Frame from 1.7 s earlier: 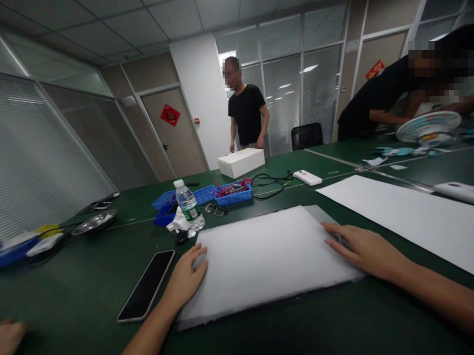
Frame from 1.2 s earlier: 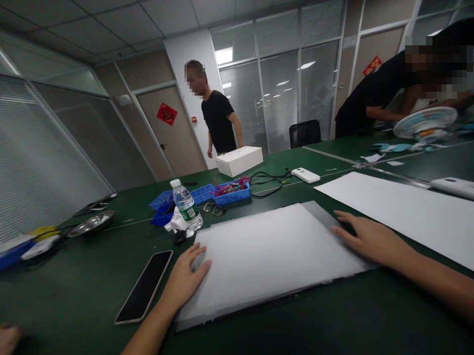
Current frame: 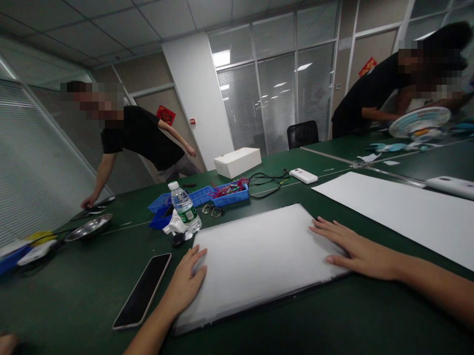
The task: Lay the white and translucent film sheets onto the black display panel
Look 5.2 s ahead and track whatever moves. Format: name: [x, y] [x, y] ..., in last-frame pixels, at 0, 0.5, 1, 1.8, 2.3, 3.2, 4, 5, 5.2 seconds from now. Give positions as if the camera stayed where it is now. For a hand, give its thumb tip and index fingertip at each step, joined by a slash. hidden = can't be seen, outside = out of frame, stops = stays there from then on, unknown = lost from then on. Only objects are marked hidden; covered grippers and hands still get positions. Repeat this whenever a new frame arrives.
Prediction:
white sheet: [407, 211] [407, 211] [407, 211] [407, 211] [399, 208] hidden [263, 260] stops
left hand: [203, 265]/[205, 250] [213, 277]/[210, 251] [221, 342]/[230, 269] [213, 286]/[215, 254] [202, 258]/[202, 248] [204, 258]/[204, 250] [207, 263]/[206, 251] [201, 261]/[203, 249] [202, 261]/[203, 249]
right hand: [329, 262]/[312, 229] [336, 278]/[310, 244] [338, 278]/[311, 244] [352, 214]/[355, 201] [358, 214]/[362, 216] unknown

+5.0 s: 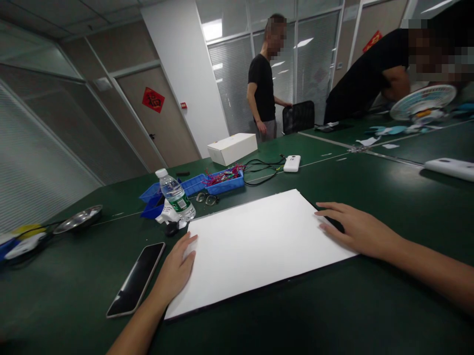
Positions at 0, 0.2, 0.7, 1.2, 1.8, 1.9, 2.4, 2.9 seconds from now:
left hand: [194, 249]/[196, 238] [194, 250]/[196, 238] [197, 251]/[197, 238] [196, 250]/[195, 238] [201, 255]/[202, 239] [202, 257]/[204, 241] [200, 255]/[205, 241] [190, 258]/[202, 242]
right hand: [322, 225]/[315, 213] [322, 226]/[315, 215] [321, 229]/[315, 216] [325, 259]/[302, 224] [325, 274]/[297, 244] [325, 273]/[297, 243] [325, 268]/[308, 257] [342, 279]/[317, 273]

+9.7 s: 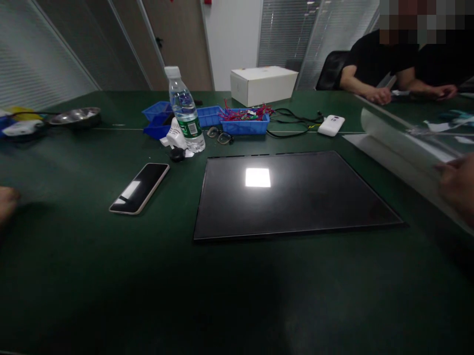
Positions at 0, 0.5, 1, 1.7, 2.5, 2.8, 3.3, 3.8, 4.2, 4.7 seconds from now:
white sheet: hidden [377, 166] [311, 171] [340, 167] [327, 170] [295, 168] stops
translucent film sheet: hidden [436, 164] [436, 164] [436, 164] [436, 164] [436, 164] [438, 161] [455, 162] [373, 163] [299, 179]

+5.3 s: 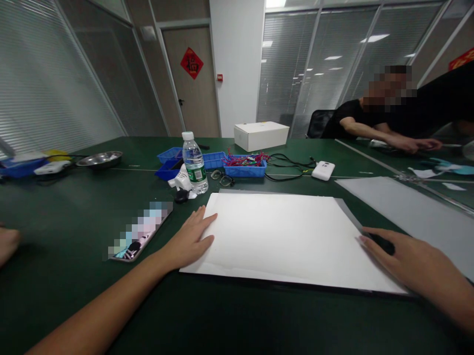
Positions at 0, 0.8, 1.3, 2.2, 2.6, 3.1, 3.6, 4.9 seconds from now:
translucent film sheet: [415, 215] [415, 215] [415, 215] [427, 210] [353, 216] [298, 237] [280, 237] [251, 236]
translucent film sheet: hidden hidden hidden hidden [454, 229] [454, 229] [454, 229] [353, 244]
left hand: [211, 236]/[215, 215] [212, 225]/[216, 224] stops
right hand: [361, 237]/[367, 233] [356, 241]/[353, 232] [350, 245]/[343, 229] [421, 229]/[429, 239] [359, 262]/[338, 247] [335, 286]/[311, 268] [356, 239]/[354, 228] [352, 272]/[336, 267]

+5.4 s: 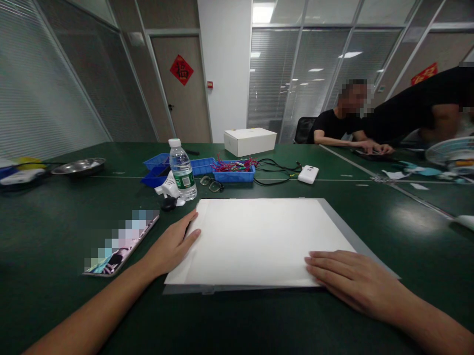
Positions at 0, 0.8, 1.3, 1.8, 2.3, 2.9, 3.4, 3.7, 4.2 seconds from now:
white sheet: [263, 241] [263, 241] [263, 241] [263, 241] [263, 241] [263, 241] [263, 241] [263, 241] [276, 233]
translucent film sheet: [278, 242] [268, 242] [264, 242] [263, 242] [266, 242] [267, 242] [267, 242] [267, 242] [276, 233]
left hand: [199, 229]/[196, 212] [197, 232]/[197, 214] [201, 236]/[201, 217] [201, 241]/[205, 222] [198, 303]/[221, 248] [196, 246]/[204, 220] [195, 236]/[196, 215] stops
right hand: [329, 278]/[308, 269] [343, 239]/[347, 229] [336, 242]/[335, 228] [339, 302]/[314, 253] [334, 293]/[309, 259] [337, 271]/[317, 243] [344, 232]/[341, 226] [364, 224]/[348, 225] [359, 239]/[358, 214]

